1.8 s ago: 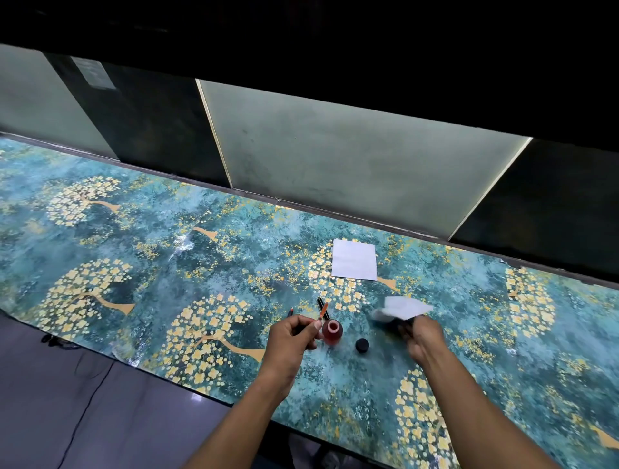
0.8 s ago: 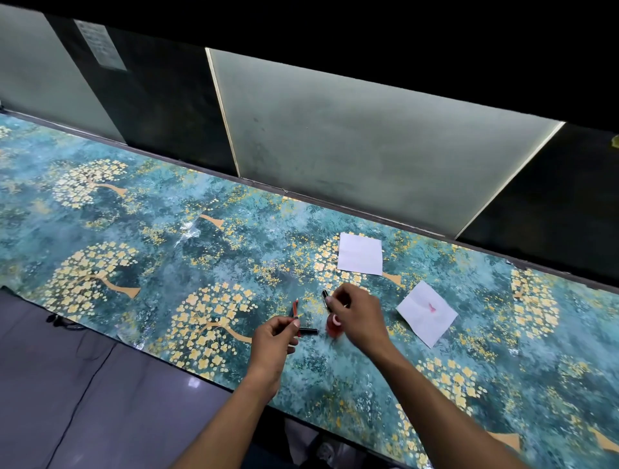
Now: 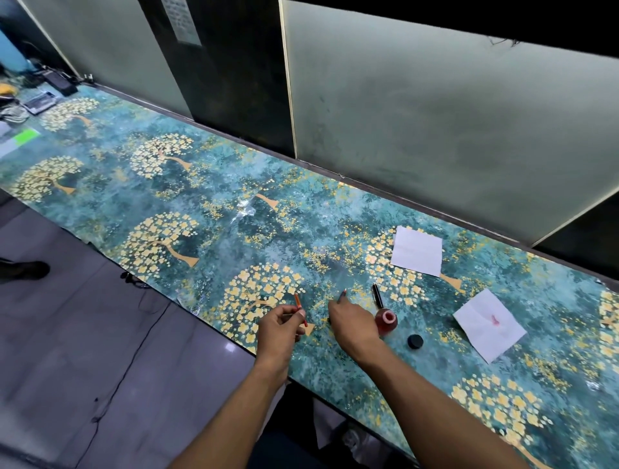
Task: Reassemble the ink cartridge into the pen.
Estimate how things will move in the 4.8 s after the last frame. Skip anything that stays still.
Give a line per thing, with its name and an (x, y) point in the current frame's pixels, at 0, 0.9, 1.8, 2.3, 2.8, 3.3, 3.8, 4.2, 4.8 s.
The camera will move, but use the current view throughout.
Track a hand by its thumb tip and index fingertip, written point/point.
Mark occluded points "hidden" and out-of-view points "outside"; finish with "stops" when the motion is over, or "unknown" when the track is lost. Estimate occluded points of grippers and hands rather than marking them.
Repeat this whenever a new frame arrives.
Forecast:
red ink cartridge: (298, 303) (341, 289) hidden hidden hidden hidden hidden hidden hidden
black pen barrel: hidden (358, 305) (344, 305) (315, 300) (309, 298) (324, 302) (323, 313) (330, 312) (338, 309)
pen nib section: (341, 296) (341, 296) (341, 296) (341, 296) (336, 279) (347, 283) (343, 299) (346, 300) (352, 298)
left hand: (302, 311)/(303, 312) (348, 295)/(348, 295) (358, 306)/(358, 300) (323, 306)/(324, 298) (313, 303)/(319, 292) (326, 308)/(331, 298) (327, 317)/(333, 307) (329, 317)/(335, 306) (336, 315)/(341, 305)
right hand: (346, 316)/(339, 310) (357, 312)/(357, 307) (351, 304)/(352, 298) (353, 291)/(344, 280) (343, 279)/(343, 278) (353, 283)/(349, 279) (345, 292)/(350, 294) (349, 291)/(350, 291) (352, 288)/(363, 295)

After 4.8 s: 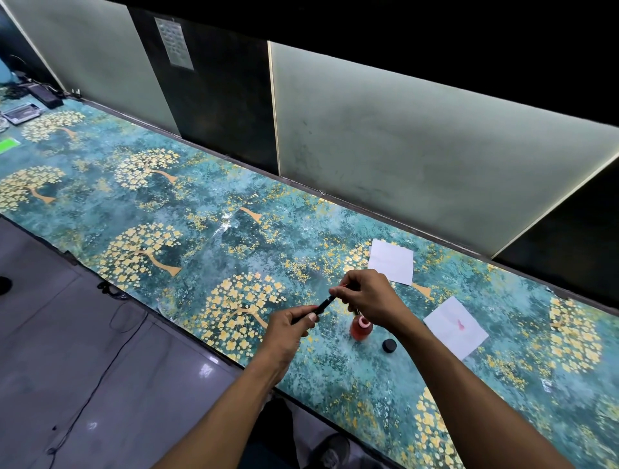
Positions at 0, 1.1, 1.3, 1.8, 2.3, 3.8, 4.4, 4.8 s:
black pen barrel: (317, 310) (333, 299) (335, 298) (337, 298) (338, 298) (316, 311) (327, 308) (336, 309)
pen nib section: (330, 299) (345, 288) (347, 287) (348, 285) (348, 287) (323, 285) (336, 286) (346, 289)
black pen cap: (357, 300) (357, 300) (357, 300) (357, 300) (357, 300) (354, 303) (352, 256) (351, 271)
left hand: (315, 316)/(320, 307) (331, 306)/(336, 297) (333, 305)/(338, 297) (335, 304)/(341, 295) (336, 306)/(340, 297) (316, 321)/(315, 313) (325, 321)/(325, 313) (333, 322)/(335, 316)
right hand: (330, 290)/(340, 297) (348, 280)/(350, 283) (348, 278)/(351, 281) (349, 276)/(358, 282) (348, 276)/(356, 284) (354, 306)/(362, 301) (353, 255)/(360, 254) (350, 273)/(353, 271)

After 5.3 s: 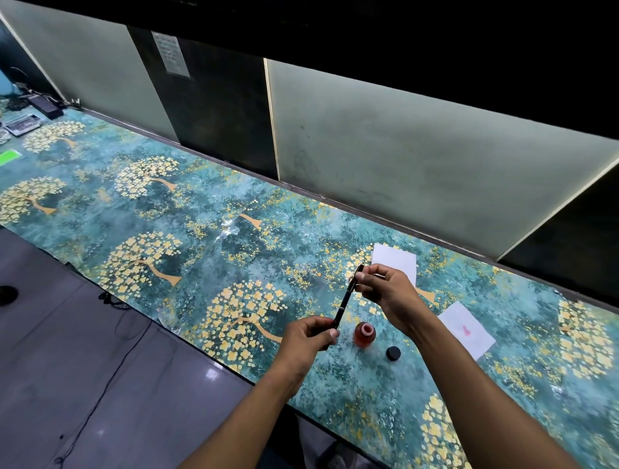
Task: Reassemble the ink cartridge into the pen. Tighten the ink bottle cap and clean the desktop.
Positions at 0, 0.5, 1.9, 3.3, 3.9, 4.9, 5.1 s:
black pen barrel: (338, 318) (333, 319) (339, 344) hidden hidden hidden hidden
black pen cap: (356, 278) (343, 292) (343, 315) stops
black ink bottle cap: (393, 353) (393, 353) (395, 333) (368, 327) stops
left hand: (336, 333)/(336, 326) (334, 333)/(334, 326) (340, 340)/(333, 337) (367, 340)/(367, 323) stops
right hand: (355, 279)/(360, 277) (345, 293)/(347, 291) (390, 339)/(394, 331) (371, 327)/(389, 336) (368, 335)/(366, 322) (367, 332)/(371, 325) (364, 330)/(375, 324)

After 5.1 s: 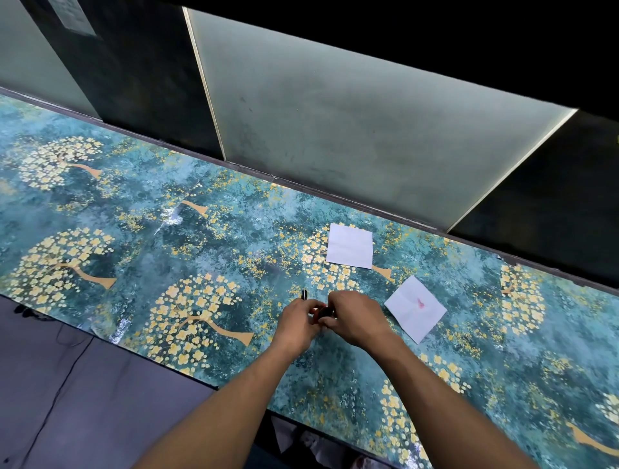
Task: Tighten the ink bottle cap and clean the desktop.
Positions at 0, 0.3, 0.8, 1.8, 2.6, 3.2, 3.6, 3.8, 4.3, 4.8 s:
ink-stained paper towel: (416, 308) (416, 308) (416, 308) (416, 308) (414, 306) (401, 312) (357, 335) (345, 355) (302, 411) outside
left hand: (322, 326)/(325, 308) (324, 326)/(325, 308) (319, 326)/(326, 310) (320, 323)/(325, 307) (325, 333)/(313, 307) (326, 337)/(315, 330) (334, 333)/(342, 327) (343, 341)/(350, 333) (307, 405)/(314, 394) outside
right hand: (321, 317)/(333, 309) (325, 318)/(327, 309) (323, 316)/(330, 308) (326, 321)/(328, 306) (411, 308)/(437, 297) (403, 328)/(410, 310) (372, 340)/(373, 339) (364, 362)/(365, 361) (324, 423)/(312, 415) outside/(361, 445)

